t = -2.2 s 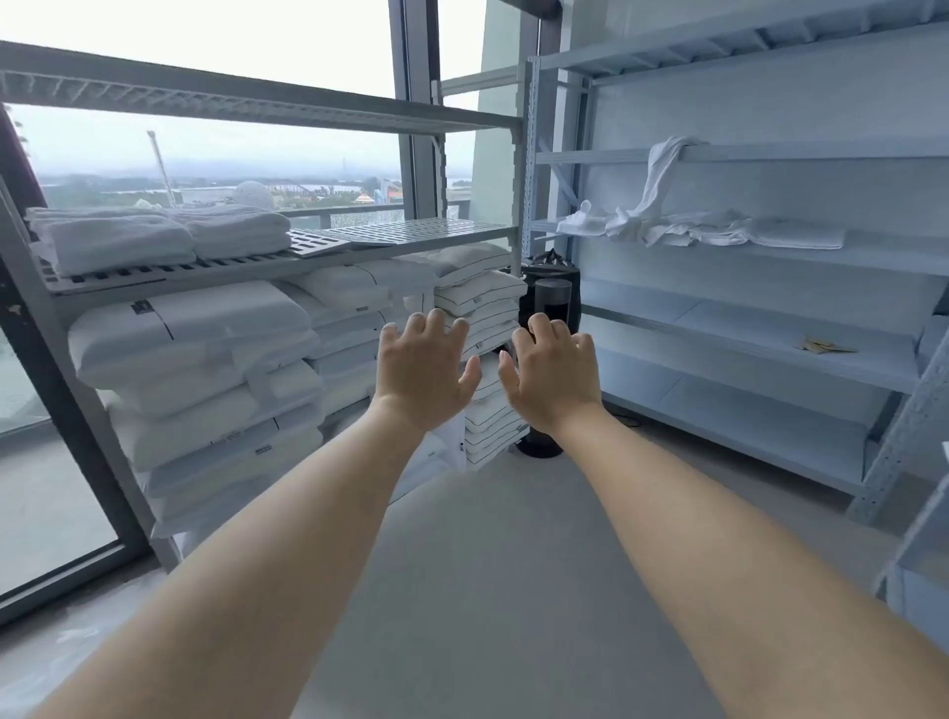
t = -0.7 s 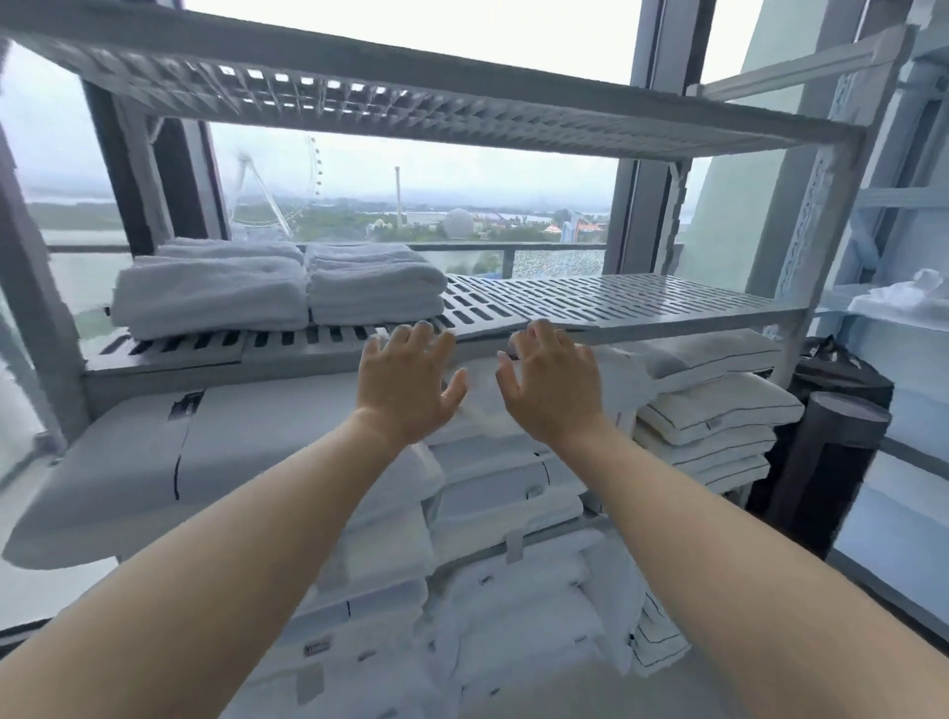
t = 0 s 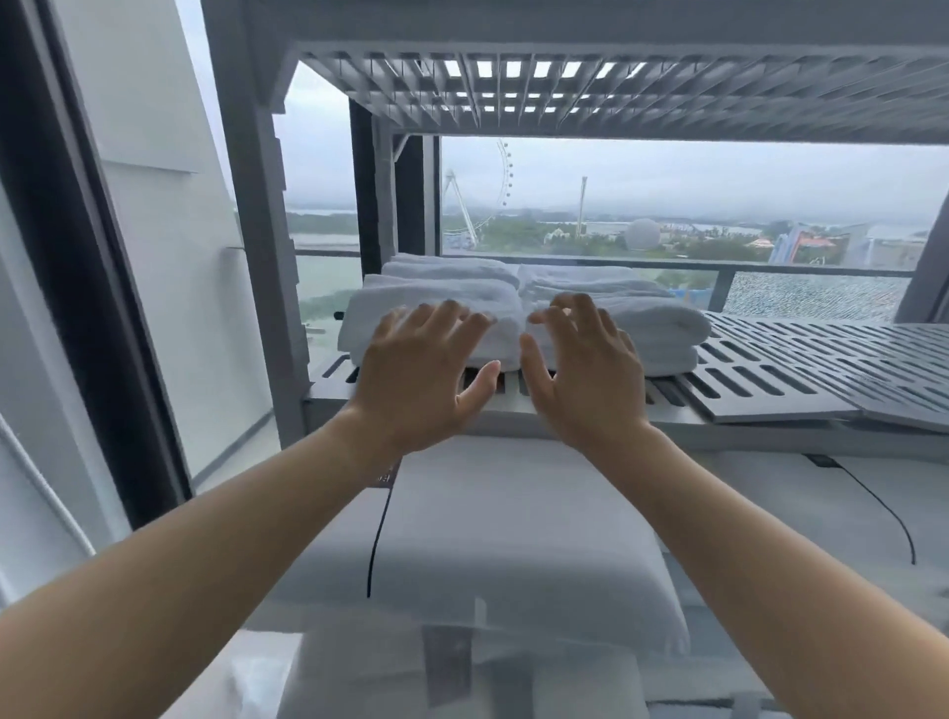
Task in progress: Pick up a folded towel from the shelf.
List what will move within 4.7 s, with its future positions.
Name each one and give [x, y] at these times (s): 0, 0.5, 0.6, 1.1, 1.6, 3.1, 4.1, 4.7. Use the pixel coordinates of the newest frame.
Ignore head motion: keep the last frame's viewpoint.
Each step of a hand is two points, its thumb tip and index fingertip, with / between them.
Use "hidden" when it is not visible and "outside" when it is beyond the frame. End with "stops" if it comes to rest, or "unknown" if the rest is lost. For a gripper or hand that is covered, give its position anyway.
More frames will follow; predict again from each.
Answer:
white towel: [430, 305] [430, 305] [430, 305] [430, 305] [441, 312] outside outside outside
left hand: [495, 361]/[483, 322] [458, 323]/[462, 291] [457, 318]/[461, 289] [432, 338]/[438, 305] [424, 353]/[445, 307] outside outside outside
right hand: [526, 336]/[537, 325] [477, 301]/[491, 294] [477, 302]/[492, 294] [460, 338]/[470, 315] [463, 358]/[457, 313] outside outside outside

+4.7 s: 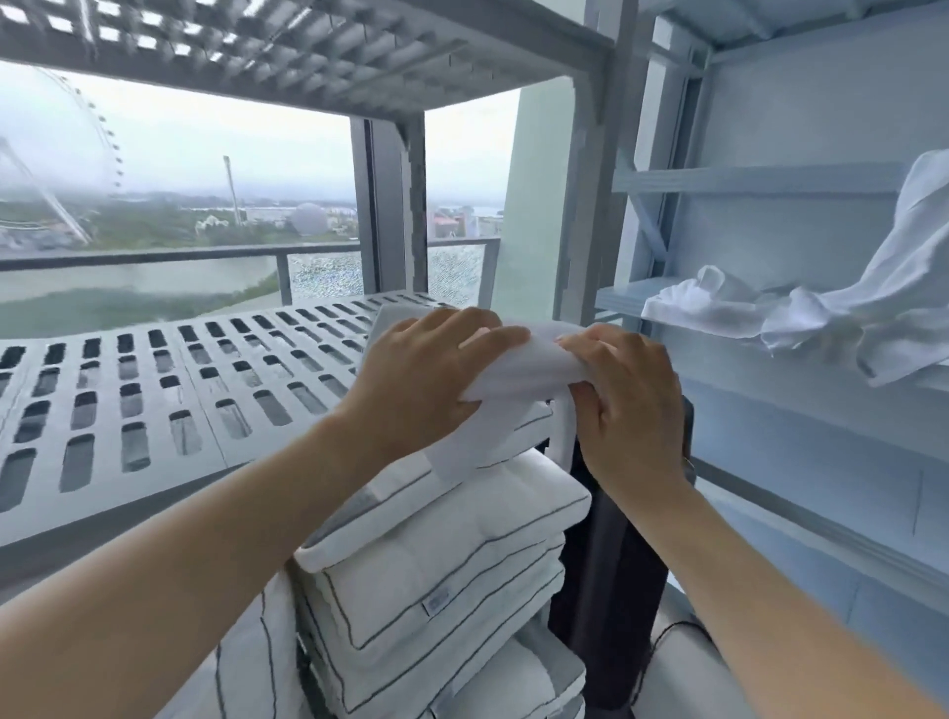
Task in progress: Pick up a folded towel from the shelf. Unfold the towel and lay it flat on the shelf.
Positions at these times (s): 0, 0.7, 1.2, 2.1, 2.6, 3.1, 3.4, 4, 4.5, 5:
white towel: [489, 371] [400, 284] [327, 315] [234, 286] [234, 320] [246, 320] [254, 322] [294, 312] [308, 320] [338, 321]
left hand: [482, 385]/[514, 327] [385, 274]/[401, 237] [306, 349]/[321, 308] [221, 315]/[245, 284] [224, 354]/[220, 324] [212, 336]/[223, 322] [220, 341]/[203, 306] [237, 335]/[259, 325] [343, 343]/[348, 321] [338, 332]/[347, 326]
right hand: [582, 366]/[567, 344] [456, 265]/[445, 251] [370, 322]/[350, 305] [292, 317]/[264, 289] [230, 351]/[206, 316] [256, 342]/[230, 306] [266, 311]/[224, 294] [344, 272]/[312, 264] [397, 300]/[395, 288] [444, 297]/[437, 280]

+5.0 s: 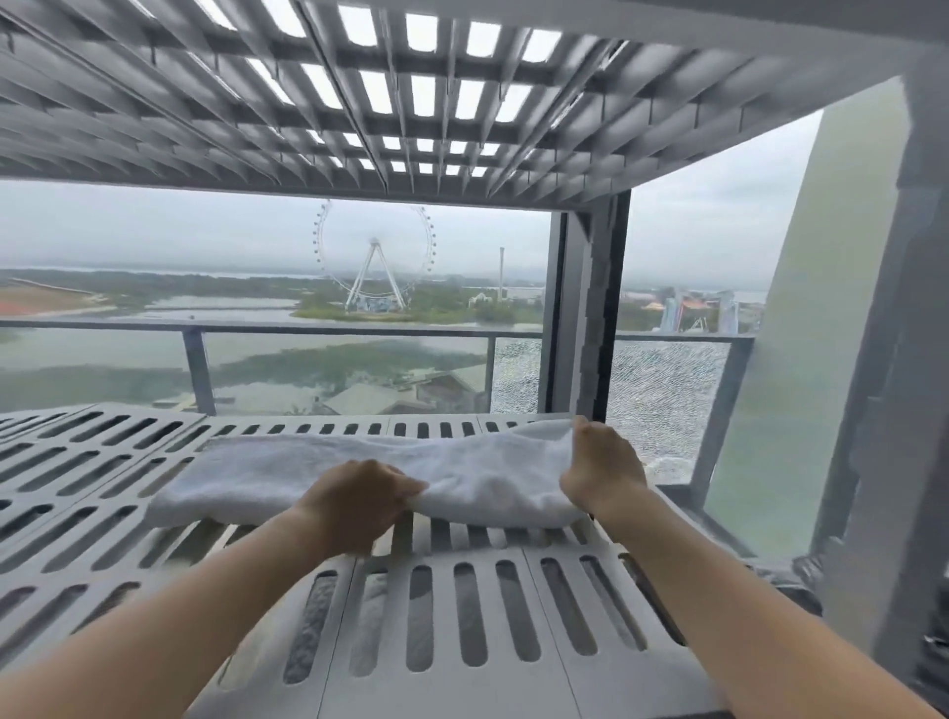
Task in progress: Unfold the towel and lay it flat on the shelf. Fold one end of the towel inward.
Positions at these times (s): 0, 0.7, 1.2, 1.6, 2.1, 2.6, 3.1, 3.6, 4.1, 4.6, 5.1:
white towel: [408, 474] [417, 495] [416, 500] [415, 519] [427, 522] [410, 513] [411, 506] [411, 498] [408, 512] [384, 586] [400, 564]
left hand: [402, 490]/[426, 480] [403, 486]/[404, 456] [419, 482]/[418, 442] [425, 504]/[423, 467] [457, 452]/[440, 452] [435, 444]/[428, 434] [424, 454]/[411, 460] [379, 480]/[357, 445] [374, 575]/[335, 533] [349, 626]/[306, 645] [381, 528]/[376, 496]
right hand: [581, 463]/[577, 432] [478, 469]/[478, 459] [461, 455]/[451, 455] [499, 459]/[486, 459] [514, 444]/[505, 439] [482, 437]/[501, 441] [445, 440]/[455, 451] [443, 494]/[466, 454] [455, 585]/[491, 548] [459, 675]/[500, 627] [418, 520]/[431, 478]

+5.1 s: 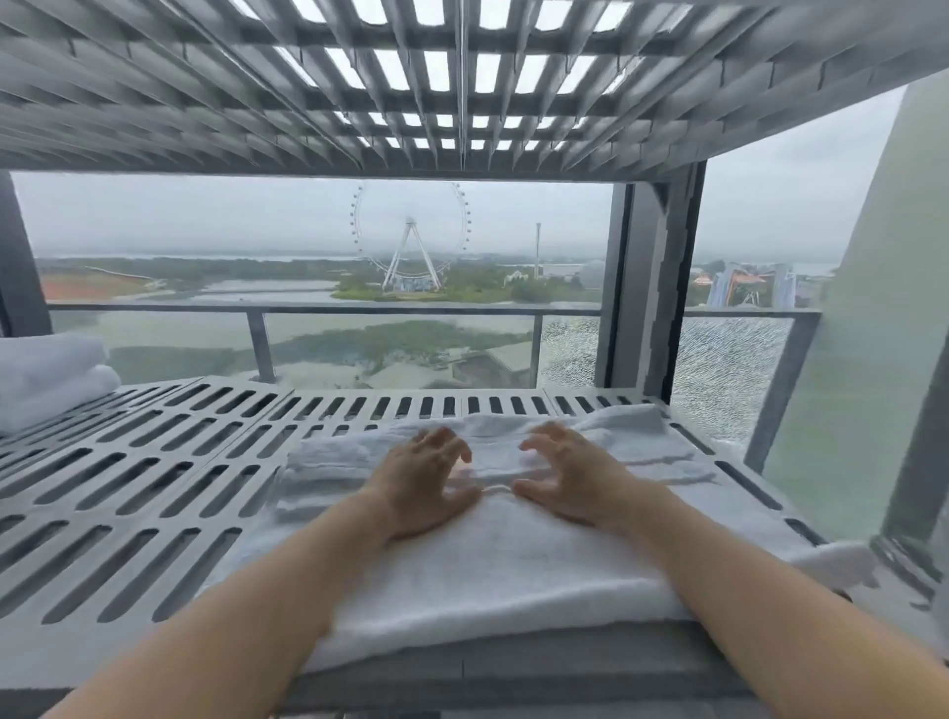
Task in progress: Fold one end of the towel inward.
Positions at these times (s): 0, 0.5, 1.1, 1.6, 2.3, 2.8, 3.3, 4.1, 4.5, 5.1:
white towel: [497, 522] [494, 479] [497, 480] [501, 478] [491, 479] [496, 481] [493, 479] [510, 481] [502, 480] [485, 487]
left hand: [480, 489]/[470, 461] [464, 429]/[456, 436] [449, 440]/[454, 440] [467, 455]/[460, 448] [460, 435]/[452, 423] [459, 447]/[453, 428] [427, 438]/[436, 433] [446, 463]/[433, 458] [428, 460]/[410, 458] [371, 409]/[372, 402]
right hand: [513, 483]/[518, 446] [515, 436]/[509, 412] [548, 441]/[555, 437] [542, 436]/[539, 436] [522, 428]/[512, 421] [542, 430]/[532, 434] [549, 422]/[517, 419] [582, 446]/[566, 439] [455, 436]/[459, 438] [395, 431]/[398, 417]

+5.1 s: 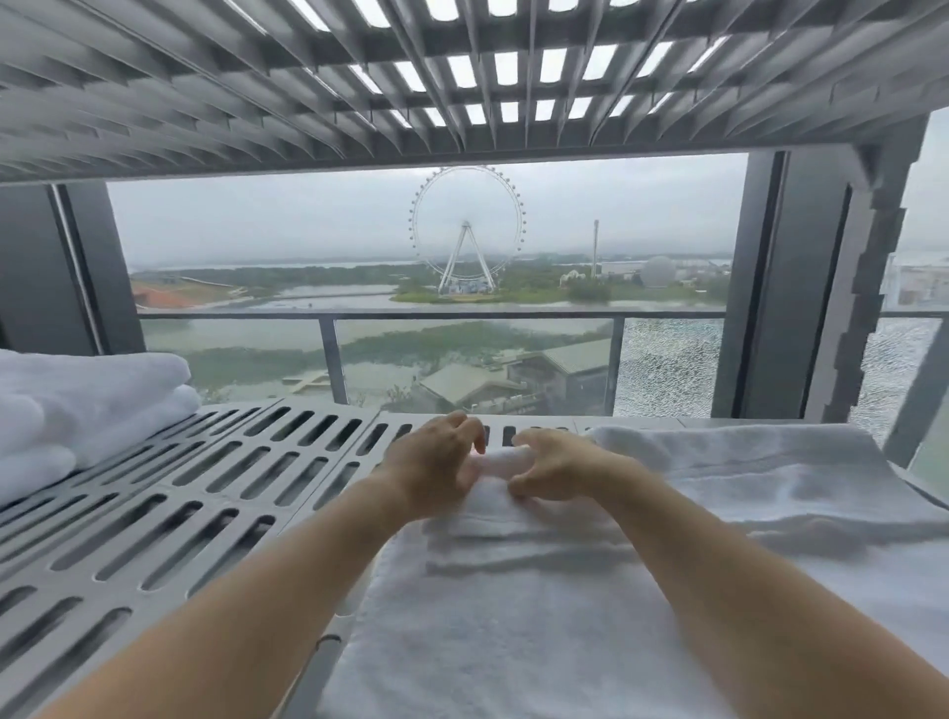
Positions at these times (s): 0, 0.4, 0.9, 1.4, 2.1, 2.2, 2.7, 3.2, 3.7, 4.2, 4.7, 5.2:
white towel: [645, 571] [626, 544] [622, 545] [622, 547] [611, 558] [611, 563] [620, 568] [619, 573] [620, 572] [625, 571] [649, 569] [668, 570]
left hand: [485, 455]/[485, 445] [499, 487]/[496, 464] [504, 454]/[498, 442] [488, 441]/[498, 424] [527, 521]/[525, 500] [537, 541]/[532, 512] [539, 521]/[535, 519] [541, 546]/[530, 527] [527, 523]/[547, 498] [513, 514]/[522, 503] [637, 496]/[638, 464] [581, 482]/[599, 487]
right hand: [514, 482]/[512, 460] [521, 467]/[511, 435] [526, 455]/[517, 408] [515, 452]/[510, 452] [556, 535]/[555, 506] [563, 538]/[565, 511] [604, 525]/[595, 517] [571, 528]/[581, 523] [562, 538]/[561, 501] [649, 505]/[630, 482] [638, 509]/[638, 478] [792, 486]/[751, 476]

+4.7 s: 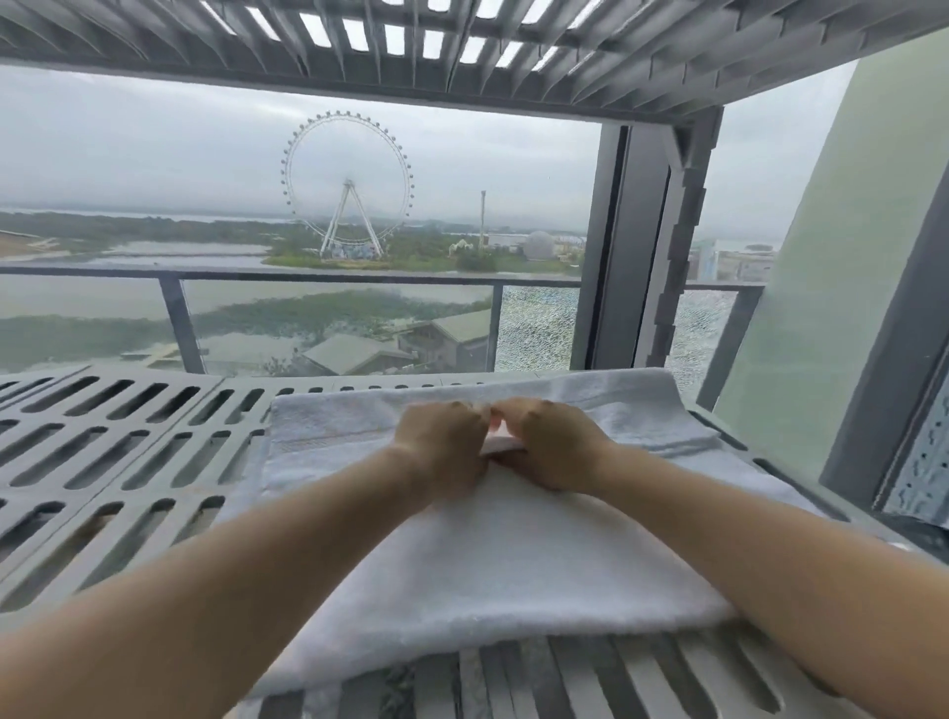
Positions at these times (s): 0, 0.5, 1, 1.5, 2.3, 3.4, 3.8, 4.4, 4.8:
white towel: [497, 504] [513, 503] [511, 493] [502, 493] [513, 499] [460, 508] [461, 510] [472, 504] [494, 505]
left hand: [487, 440]/[490, 411] [435, 431]/[452, 434] [392, 386]/[427, 360] [421, 413]/[452, 404] [394, 429]/[424, 422] [320, 477]/[325, 447] [305, 454]/[331, 440] [285, 466]/[309, 449] [362, 462]/[351, 457]
right hand: [487, 451]/[490, 424] [614, 420]/[584, 415] [606, 398]/[560, 392] [599, 405]/[556, 402] [473, 449]/[447, 426] [359, 457]/[353, 450] [387, 446]/[366, 450] [378, 459]/[386, 450] [438, 451]/[419, 428]

